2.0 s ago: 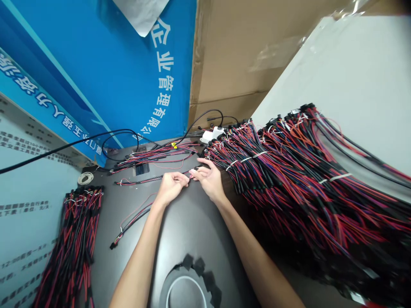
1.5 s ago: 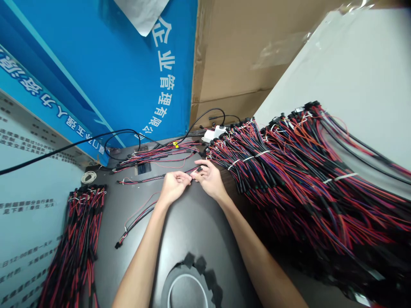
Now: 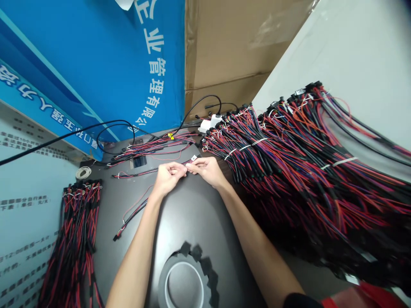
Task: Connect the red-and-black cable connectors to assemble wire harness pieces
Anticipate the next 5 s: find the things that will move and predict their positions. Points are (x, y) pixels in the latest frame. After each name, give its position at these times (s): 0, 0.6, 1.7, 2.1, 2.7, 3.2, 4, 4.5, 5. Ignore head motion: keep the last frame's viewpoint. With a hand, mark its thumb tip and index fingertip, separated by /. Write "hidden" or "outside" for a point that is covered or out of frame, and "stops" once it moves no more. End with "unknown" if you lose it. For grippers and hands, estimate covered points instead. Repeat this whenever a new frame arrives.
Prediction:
left hand: (188, 170)/(186, 171) (184, 173)/(185, 172) (180, 177)/(182, 180) (181, 180)/(178, 180) (181, 180)/(184, 181) (179, 176)/(182, 177) (181, 174)/(183, 176) stops

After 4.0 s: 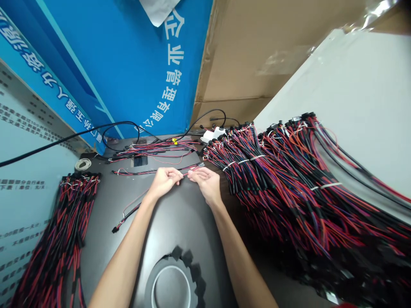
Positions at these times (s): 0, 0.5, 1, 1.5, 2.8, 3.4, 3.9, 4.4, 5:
left hand: (181, 177)/(182, 180) (180, 177)/(182, 178) (182, 177)/(182, 178) (182, 176)/(181, 179) (175, 179)/(178, 180) (175, 178)/(176, 179) (171, 178)/(175, 180) (175, 182)/(179, 181) (176, 176)/(178, 178)

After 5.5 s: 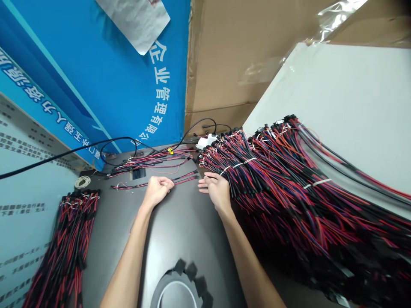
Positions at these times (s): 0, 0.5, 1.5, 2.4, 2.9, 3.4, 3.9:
grey-black tape roll: (177, 297) (177, 297) (178, 305) (182, 234) stops
small black tape piece: hidden hidden hidden (192, 210) (208, 162) (203, 161) (201, 162)
right hand: (202, 177)/(205, 174) (204, 174)/(204, 173) (182, 271)/(181, 265) (192, 201)/(194, 198) (193, 172)/(207, 162) (188, 174)/(201, 161) (187, 175)/(200, 162)

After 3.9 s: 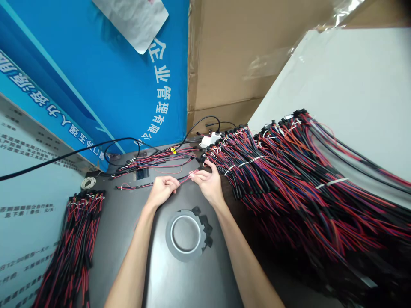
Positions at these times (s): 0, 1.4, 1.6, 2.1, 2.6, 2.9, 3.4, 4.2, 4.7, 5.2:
left hand: (176, 187)/(179, 187) (179, 188)/(181, 189) (186, 180)/(186, 184) (190, 182)/(187, 187) (186, 185)/(186, 188) (186, 185)/(186, 187) (185, 185)/(186, 186) (185, 185)/(185, 185) (180, 186)/(181, 188) (178, 188)/(179, 190)

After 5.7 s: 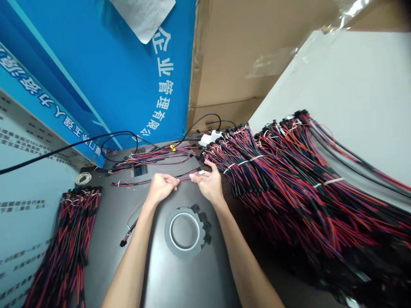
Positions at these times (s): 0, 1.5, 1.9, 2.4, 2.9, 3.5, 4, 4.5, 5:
small black tape piece: (204, 161) (212, 158) (208, 161) (184, 175) stops
right hand: (189, 175)/(203, 162) (200, 172)/(209, 159) (208, 166)/(208, 163) (184, 176)/(185, 175) (183, 181)/(184, 178) (182, 183)/(185, 170) stops

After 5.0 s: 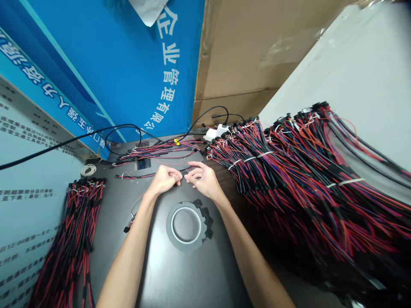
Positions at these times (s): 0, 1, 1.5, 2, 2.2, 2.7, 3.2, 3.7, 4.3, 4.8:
right hand: (185, 177)/(188, 165) (185, 177)/(188, 164) (184, 177)/(187, 165) (185, 177)/(187, 167) (185, 176)/(187, 167) (198, 162)/(194, 162) (190, 173)/(187, 176) (191, 176)/(188, 178) (189, 175)/(188, 177) (188, 174)/(188, 177)

